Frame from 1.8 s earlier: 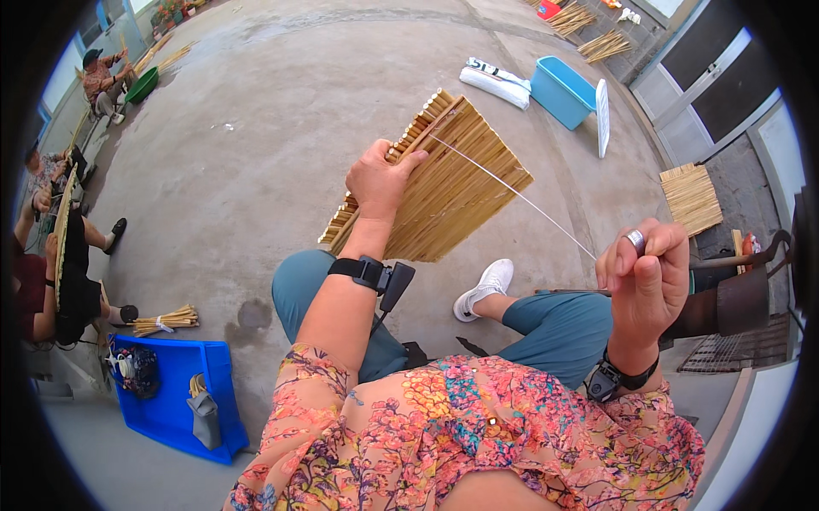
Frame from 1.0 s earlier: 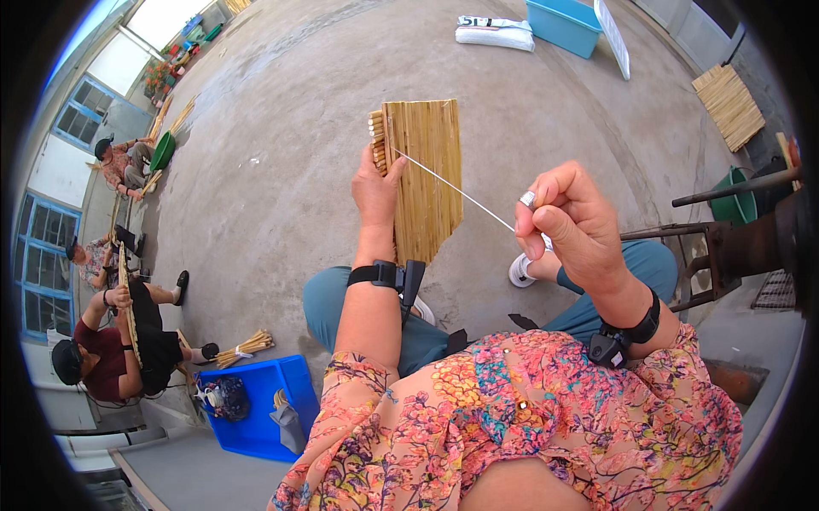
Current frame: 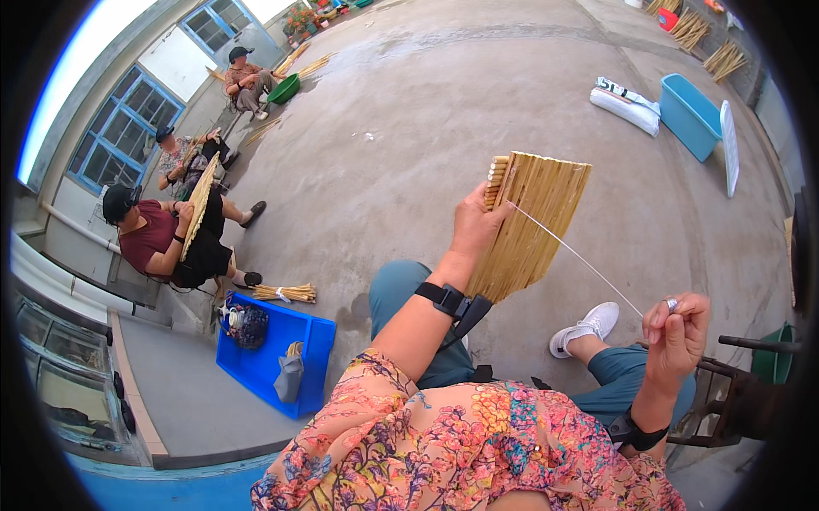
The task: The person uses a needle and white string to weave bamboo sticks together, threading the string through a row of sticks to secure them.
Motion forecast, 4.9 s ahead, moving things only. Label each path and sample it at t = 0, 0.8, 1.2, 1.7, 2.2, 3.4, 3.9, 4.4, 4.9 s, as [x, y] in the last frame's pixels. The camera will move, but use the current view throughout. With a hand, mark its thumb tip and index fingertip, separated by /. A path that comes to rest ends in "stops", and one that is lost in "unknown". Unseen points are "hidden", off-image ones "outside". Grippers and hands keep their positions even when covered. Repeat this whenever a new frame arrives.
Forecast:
bamboo stick mat: [530, 220] [517, 272] [525, 275] [520, 273] [522, 271] [521, 274] stops
needle with white string: [584, 261] [568, 278] [579, 277] [577, 276] [573, 273] [557, 259] [552, 254] [512, 233] [511, 233]
left hand: [512, 202]/[506, 187] [493, 234]/[487, 216] [499, 243]/[485, 225] [494, 242]/[480, 223] [496, 245]/[483, 226] [494, 248]/[490, 234] [499, 249]/[496, 235] stops
right hand: [674, 316]/[678, 310] [648, 302]/[652, 297] [657, 288]/[658, 286] [645, 297]/[646, 293] [648, 281]/[647, 278] [620, 192]/[615, 192] [572, 209]/[571, 209] [521, 237]/[525, 237] [523, 238]/[524, 238]

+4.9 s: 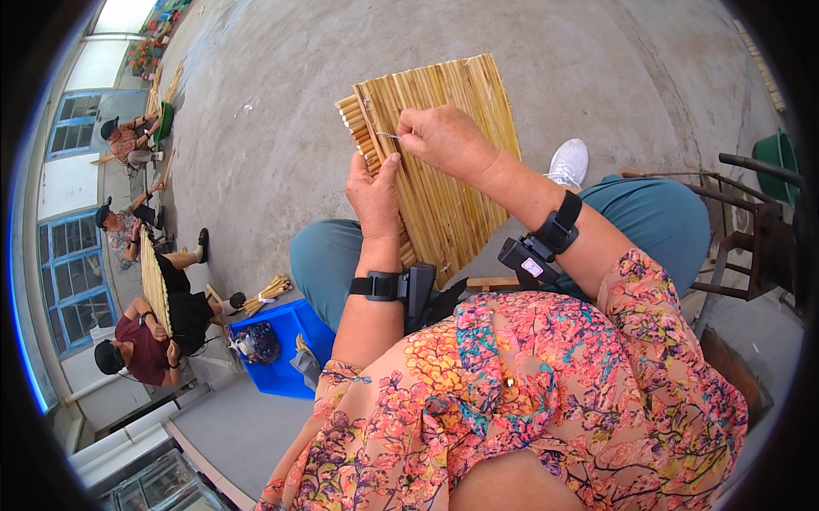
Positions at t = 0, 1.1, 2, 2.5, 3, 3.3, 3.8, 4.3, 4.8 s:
bamboo stick mat: [435, 172] [437, 174] [548, 178] [559, 187] stops
needle with white string: [390, 135] [390, 133] [568, 239] [583, 269] [581, 269] [584, 271] [586, 278] [585, 276] [582, 270]
left hand: [394, 154]/[386, 144] [397, 155]/[386, 141] [549, 221]/[555, 194] [556, 237]/[570, 213] [552, 241]/[572, 213] [557, 245]/[574, 223] [561, 248]/[576, 230] [560, 250]/[575, 230] [558, 242]/[573, 221]
right hand: [405, 134]/[409, 132] [405, 127]/[410, 129] [594, 229]/[589, 227] [601, 251]/[596, 245] [602, 249]/[596, 242] [603, 247]/[596, 242] [600, 244]/[594, 239] [596, 239]/[589, 238] [598, 228]/[589, 228]

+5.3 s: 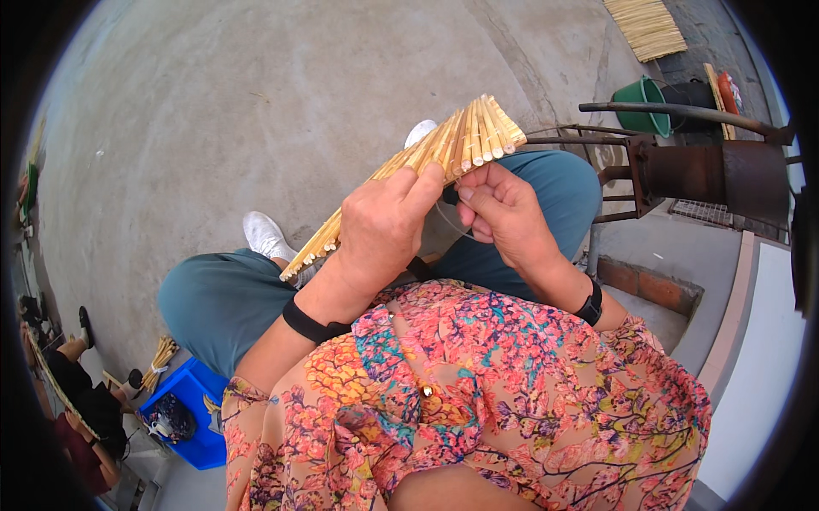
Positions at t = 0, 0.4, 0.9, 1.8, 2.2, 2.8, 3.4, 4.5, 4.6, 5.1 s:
bamboo stick mat: [425, 156] [413, 150] [322, 187] [327, 194] [337, 188] [341, 182] [342, 180] [258, 189] stops
needle with white string: [448, 220] [444, 209] [404, 197] [404, 208] [410, 200] [409, 161] [405, 189] [314, 211] [314, 213] [315, 219]
left hand: [422, 197]/[435, 169] [416, 181]/[430, 152] [377, 165]/[392, 136] [374, 173]/[391, 155] [381, 168]/[398, 149] [379, 171]/[394, 147] [377, 166]/[391, 151] [291, 203]/[295, 190] [290, 204]/[295, 192] [290, 214]/[297, 202]
right hand: [466, 188]/[461, 187] [457, 167]/[454, 169] [416, 148]/[412, 149] [410, 167]/[401, 175] [416, 161]/[416, 166] [401, 161]/[411, 161] [405, 156]/[403, 152] [308, 190]/[302, 186] [307, 191]/[304, 189] [302, 192]/[304, 191]

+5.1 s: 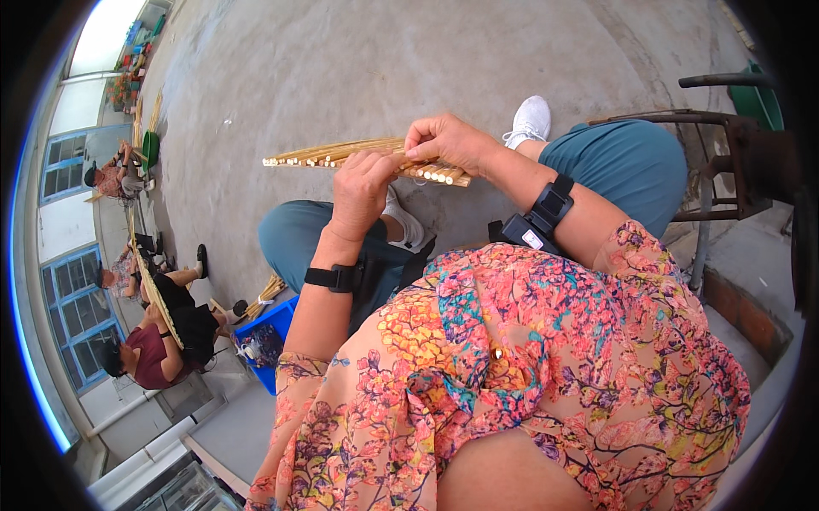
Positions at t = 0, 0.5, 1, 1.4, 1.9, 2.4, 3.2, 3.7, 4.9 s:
bamboo stick mat: [363, 153] [359, 154] [343, 151] [383, 119] [392, 122] [368, 132] [348, 168] [365, 189] [368, 178]
needle with white string: [417, 179] [411, 181] [414, 177] hidden hidden hidden [375, 207] [379, 178] [424, 149]
left hand: [393, 173]/[398, 162] [388, 171]/[395, 166] [390, 159]/[399, 154] [457, 129]/[456, 126] [489, 128]/[483, 135] [440, 154]/[441, 147] [355, 184]/[338, 167] [346, 208]/[325, 184] [341, 200]/[347, 209]
right hand: [406, 155]/[407, 154] [400, 156]/[402, 153] [409, 143]/[414, 143] [475, 103]/[483, 103] [511, 117]/[513, 111] [463, 141]/[470, 133] [379, 204]/[383, 201] [392, 133]/[396, 137] [476, 37]/[478, 35]

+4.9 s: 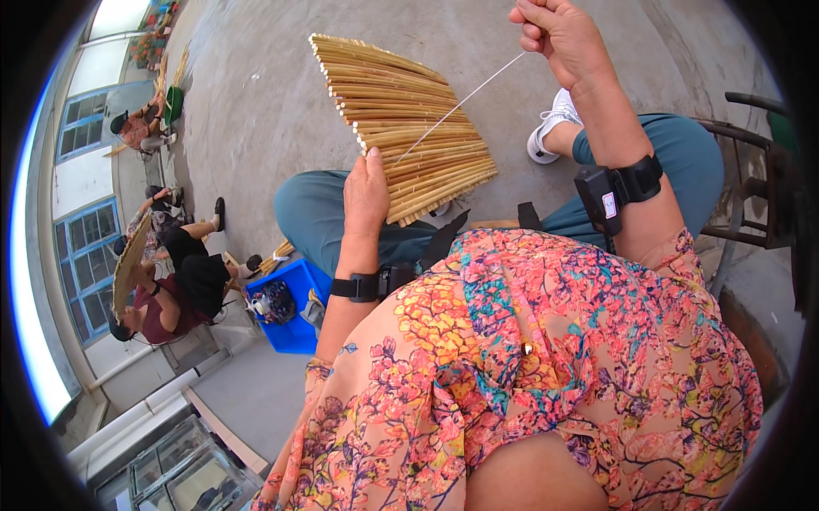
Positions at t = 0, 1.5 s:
needle with white string: [461, 103] [423, 154]
left hand: [373, 148]/[377, 159] [407, 180]/[392, 148]
right hand: [519, 5]/[521, 4] [420, 124]/[417, 119]

